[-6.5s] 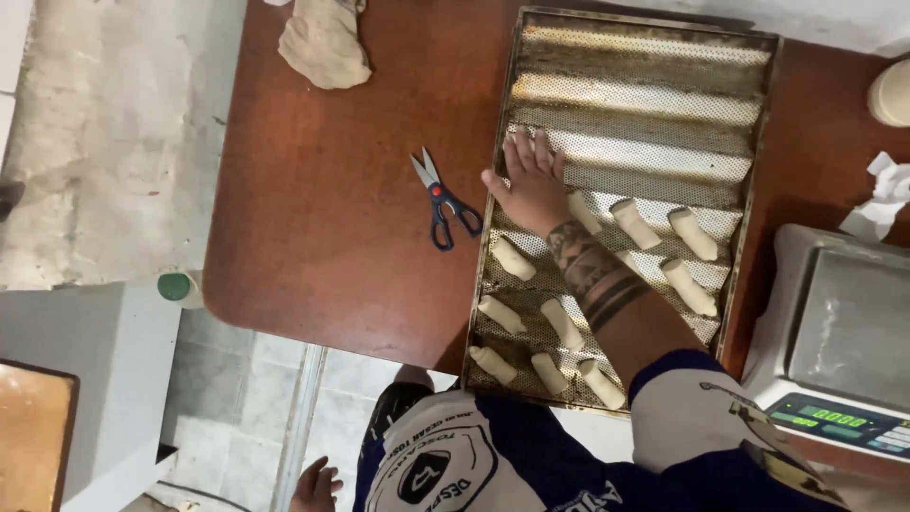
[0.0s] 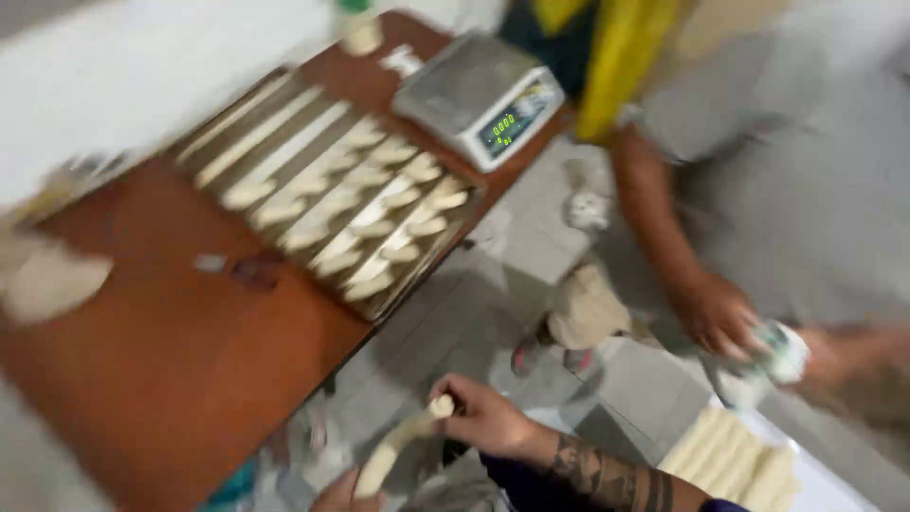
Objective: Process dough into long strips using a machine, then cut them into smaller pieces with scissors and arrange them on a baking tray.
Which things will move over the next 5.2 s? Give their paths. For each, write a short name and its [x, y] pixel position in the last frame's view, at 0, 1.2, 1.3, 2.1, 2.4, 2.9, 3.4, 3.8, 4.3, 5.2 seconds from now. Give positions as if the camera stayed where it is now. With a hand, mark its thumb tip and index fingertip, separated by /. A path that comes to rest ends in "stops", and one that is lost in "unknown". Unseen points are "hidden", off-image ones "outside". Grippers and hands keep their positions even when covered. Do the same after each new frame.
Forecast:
blue-handled scissors: [239, 269] [233, 280] [223, 282] [243, 421] [253, 409] [232, 433] [232, 397] [257, 392] [275, 351] [277, 318]
long dough strip: [398, 438] [257, 385] [256, 386] [259, 375] [262, 373] [253, 372] [257, 363] [280, 359] [285, 345] hidden
short dough piece: hidden hidden hidden hidden hidden hidden [198, 433] [182, 450] stops
right hand: [434, 424]/[434, 404] [274, 288]/[283, 269] [267, 289]/[278, 273] [340, 404]/[320, 392] [332, 380]/[325, 395] [293, 431]/[300, 440] [288, 413]/[296, 412] [298, 412]/[310, 414] [311, 372]/[319, 375] [297, 343]/[300, 330]

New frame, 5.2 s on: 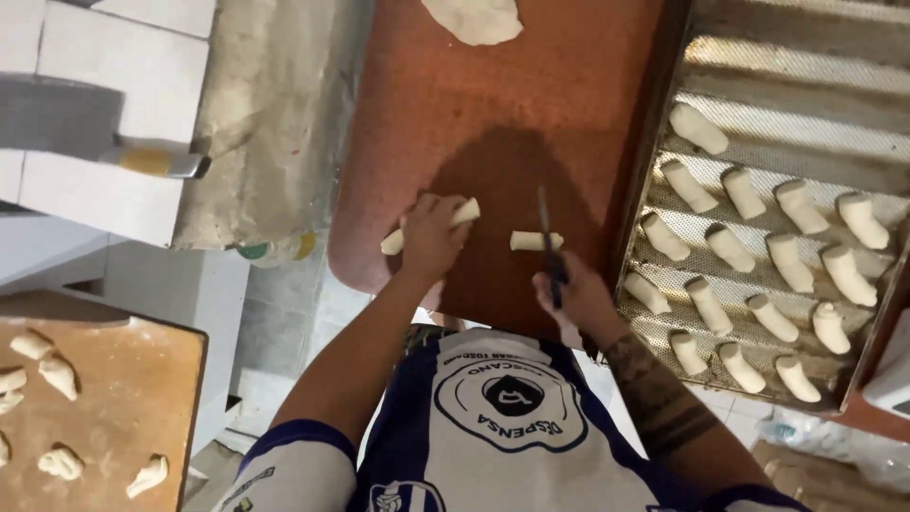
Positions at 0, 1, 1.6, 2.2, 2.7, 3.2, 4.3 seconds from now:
blue-handled scissors: [550, 253] [570, 138] stops
short dough piece: [464, 213] [442, 176] stops
left hand: [468, 224]/[464, 200] [367, 427]/[360, 424] [433, 449]/[430, 447] [546, 490]/[546, 486] outside outside outside
right hand: [533, 278]/[544, 261] [461, 205]/[455, 150] [456, 326]/[434, 307] unknown

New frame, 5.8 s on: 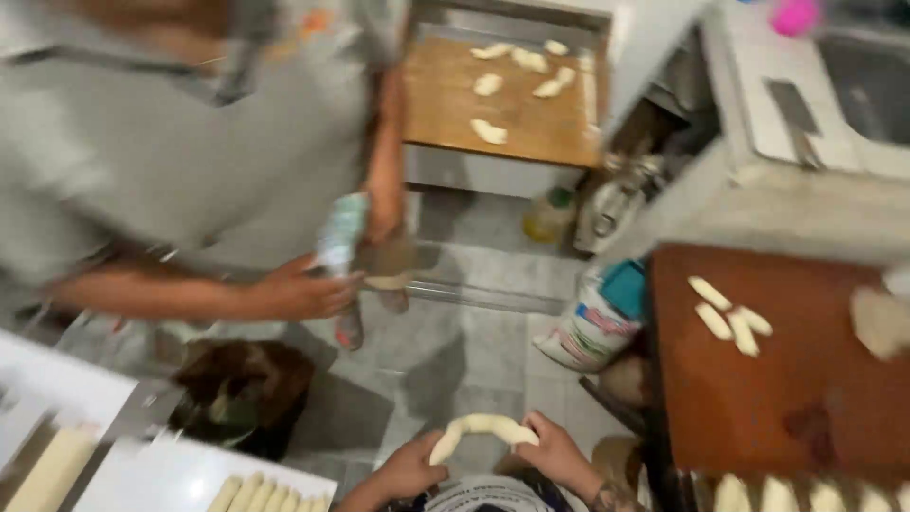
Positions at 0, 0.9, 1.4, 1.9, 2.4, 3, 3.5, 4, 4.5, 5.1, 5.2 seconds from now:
blue-handled scissors: [810, 427] [810, 427] [799, 424] [830, 423] [674, 395] [693, 362] [676, 395] [722, 392] [786, 415] [789, 427] [799, 422]
long dough strip: [483, 424] [745, 407] [699, 390] [694, 390] [715, 406] [729, 405] [771, 399] [763, 414] [787, 420] [781, 430] [775, 430]
short dough piece: hidden hidden hidden hidden hidden hidden [763, 344] [813, 382] stops
left hand: [445, 469]/[452, 438] [661, 373]/[680, 371] [640, 336]/[655, 328] [645, 348]/[656, 338] [658, 352]/[664, 348] [668, 350]/[672, 345] [746, 349]/[770, 329] [682, 375]/[690, 368] [673, 368]/[702, 356] [716, 400]/[729, 400] [714, 397]/[725, 398]
right hand: [516, 446]/[527, 438] [791, 461]/[803, 453] [756, 431]/[804, 441] [784, 420]/[802, 433] [648, 420]/[637, 413] [679, 378]/[646, 364] [645, 406]/[637, 402] [688, 394]/[670, 395] [732, 414]/[725, 417] [751, 425]/[717, 429] [755, 422]/[728, 427]

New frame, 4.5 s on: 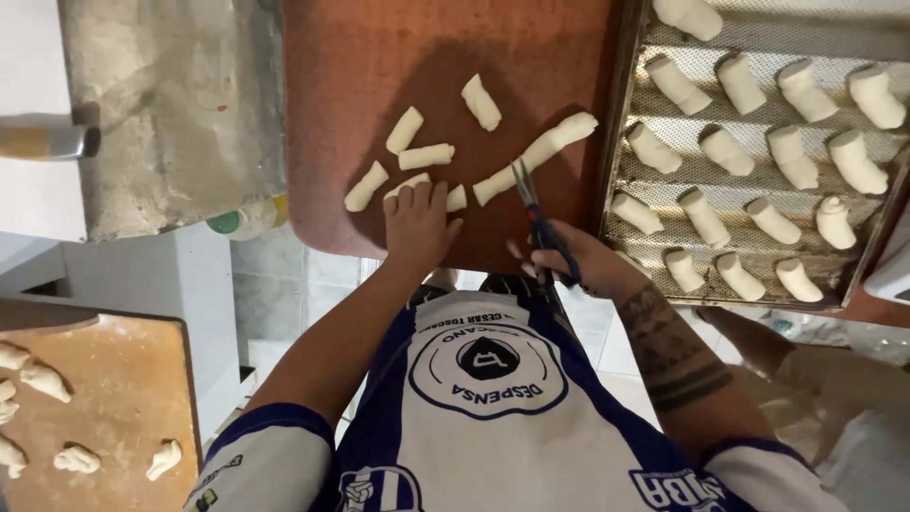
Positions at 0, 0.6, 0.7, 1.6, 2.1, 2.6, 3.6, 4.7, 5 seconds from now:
blue-handled scissors: [536, 218] [549, 206] [545, 194] [572, 174] [562, 189] [542, 164] [566, 7] stops
long dough strip: [536, 154] [546, 142] [544, 141] [544, 133] [550, 131] [540, 127] hidden hidden hidden
short dough piece: [454, 199] [435, 216] [435, 216] [435, 216] [435, 216] [435, 216] [435, 216] [470, 207] [497, 243]
short dough piece: hidden hidden hidden hidden hidden hidden [585, 125] [691, 130] outside
left hand: [455, 223]/[441, 188] [498, 184]/[498, 161] [494, 183]/[495, 163] [477, 168]/[478, 134] [509, 155]/[505, 136] [509, 154]/[509, 136] [128, 333]/[119, 331] [463, 220]/[459, 194] [479, 253]/[473, 236]
right hand: [524, 256]/[525, 246] [540, 233]/[536, 233] [536, 222]/[536, 232] [556, 211]/[554, 216] [542, 211]/[543, 225] [527, 201]/[538, 209] [592, 105]/[603, 101] [683, 158]/[715, 121] [774, 8]/outside

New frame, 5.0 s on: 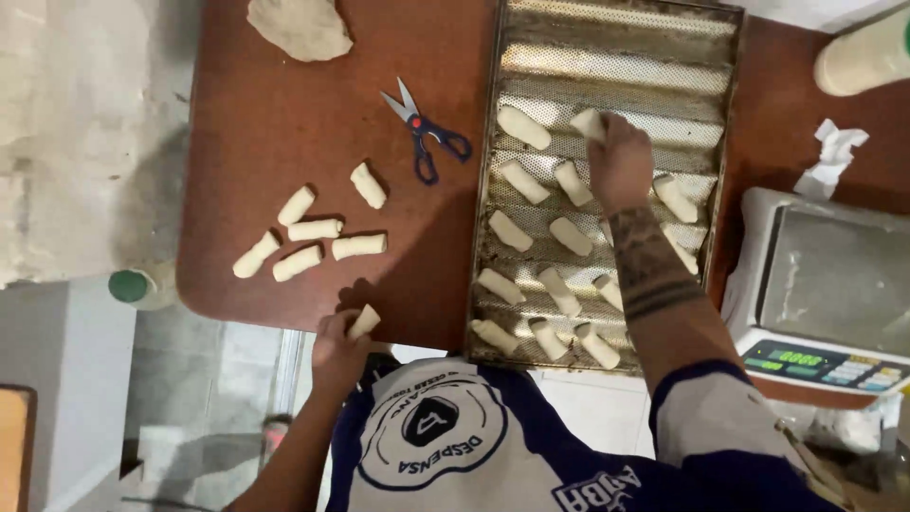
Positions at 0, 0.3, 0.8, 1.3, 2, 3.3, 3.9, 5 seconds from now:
short dough piece: [314, 229] [314, 229] [314, 229] [314, 229] [314, 229] [314, 229] [314, 229] [540, 67]
short dough piece: [363, 323] [381, 330] [463, 265] [613, 165] [621, 138] [646, 149] stops
short dough piece: [360, 246] [360, 246] [360, 246] [360, 246] [360, 246] [695, 136] [689, 154] [689, 154]
left hand: [360, 333]/[354, 317] [387, 342]/[376, 321] [463, 264]/[458, 242] [437, 312]/[429, 300] [363, 381]/[358, 366] [305, 441]/[301, 433] [327, 475]/[324, 472] [290, 475]/[276, 462]
right hand: [590, 145]/[603, 119] [566, 138]/[590, 118] [499, 261]/[485, 240] [593, 185]/[614, 176] [634, 150]/[634, 125] [697, 147]/[710, 139] [603, 143]/[607, 122] [548, 92]/[557, 63]

